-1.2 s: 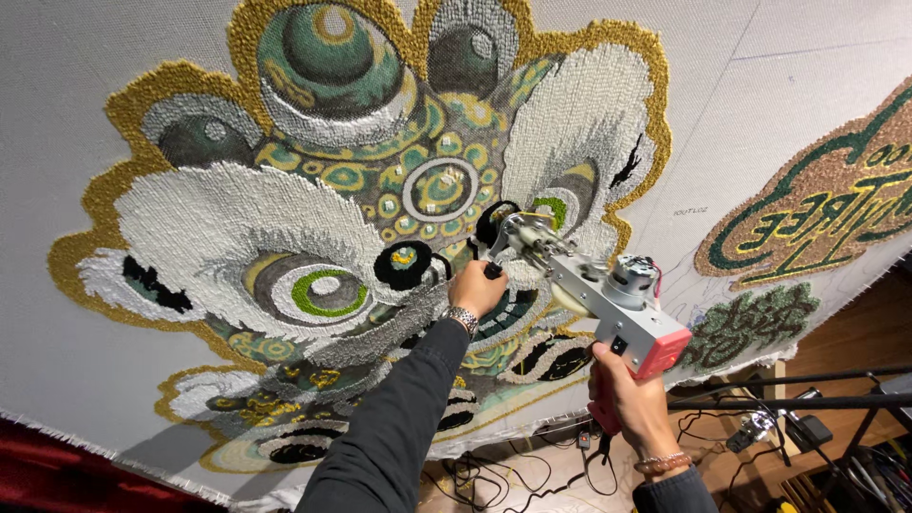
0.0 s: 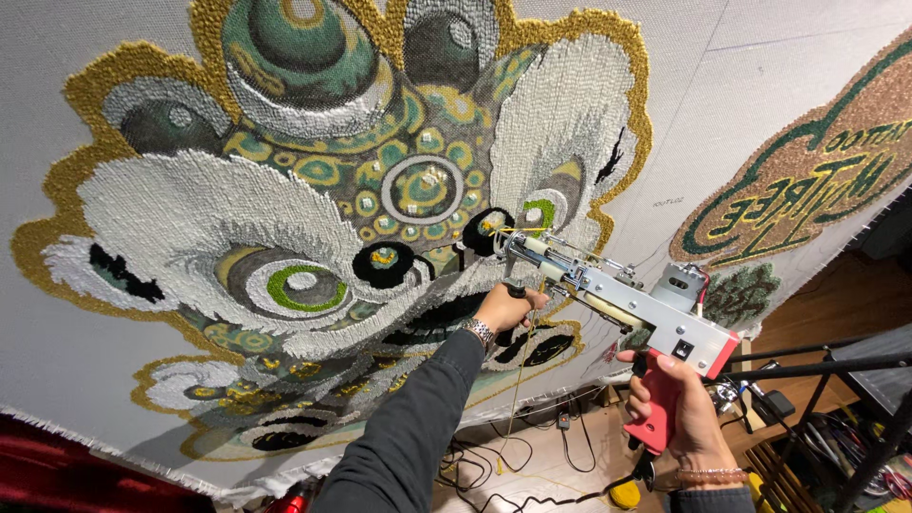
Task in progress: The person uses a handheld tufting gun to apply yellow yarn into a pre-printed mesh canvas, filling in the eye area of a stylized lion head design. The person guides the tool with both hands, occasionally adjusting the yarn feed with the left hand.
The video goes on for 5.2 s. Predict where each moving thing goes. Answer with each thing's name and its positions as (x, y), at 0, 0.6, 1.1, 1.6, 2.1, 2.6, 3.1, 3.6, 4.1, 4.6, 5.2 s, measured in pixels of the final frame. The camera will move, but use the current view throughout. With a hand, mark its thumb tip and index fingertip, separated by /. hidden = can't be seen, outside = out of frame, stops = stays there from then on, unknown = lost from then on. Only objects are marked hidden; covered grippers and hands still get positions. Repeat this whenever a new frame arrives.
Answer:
silver and red tufting gun: (641, 311) (638, 309) (624, 293) (589, 292) (585, 290) (590, 293) (630, 300) (651, 308) (639, 304) (627, 292) (588, 291)
yellow yarn strand: (520, 363) (516, 363) (513, 355) (509, 345) (513, 342) (536, 337) (523, 348) (531, 355) (527, 357) (523, 349) (517, 344)
left hand: (544, 298)/(542, 302) (542, 301)/(537, 307) (534, 286)/(529, 292) (513, 261)/(510, 275) (511, 258)/(507, 268) (511, 256)/(513, 259) (536, 271)/(533, 261) (553, 290)/(549, 285) (543, 293)/(537, 297) (538, 281)/(534, 277) (516, 262)/(518, 262)
right hand: (664, 357)/(621, 354) (660, 356)/(620, 356) (638, 341)/(605, 341) (589, 337)/(586, 345) (587, 338)/(585, 341) (591, 339)/(587, 345) (644, 347)/(611, 341) (676, 360)/(633, 354) (659, 356)/(619, 353) (642, 339)/(609, 340) (591, 339)/(593, 347)

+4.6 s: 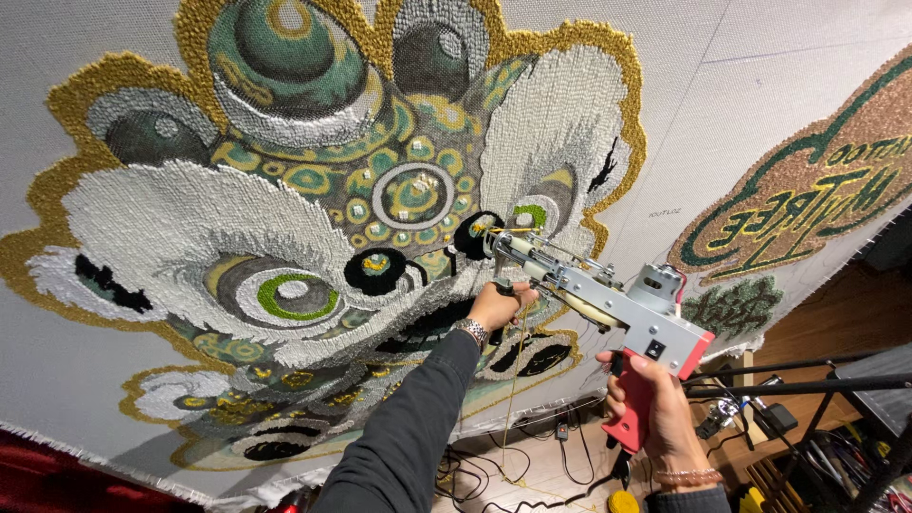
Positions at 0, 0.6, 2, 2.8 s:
silver and red tufting gun: (621, 308) (582, 306) (657, 331) (638, 326)
left hand: (533, 294)/(529, 289) (511, 274)/(513, 274) (554, 300)/(550, 297) (543, 306)/(535, 311)
right hand: (636, 358)/(602, 357) (585, 356)/(587, 363) (677, 388)/(633, 377) (656, 380)/(615, 375)

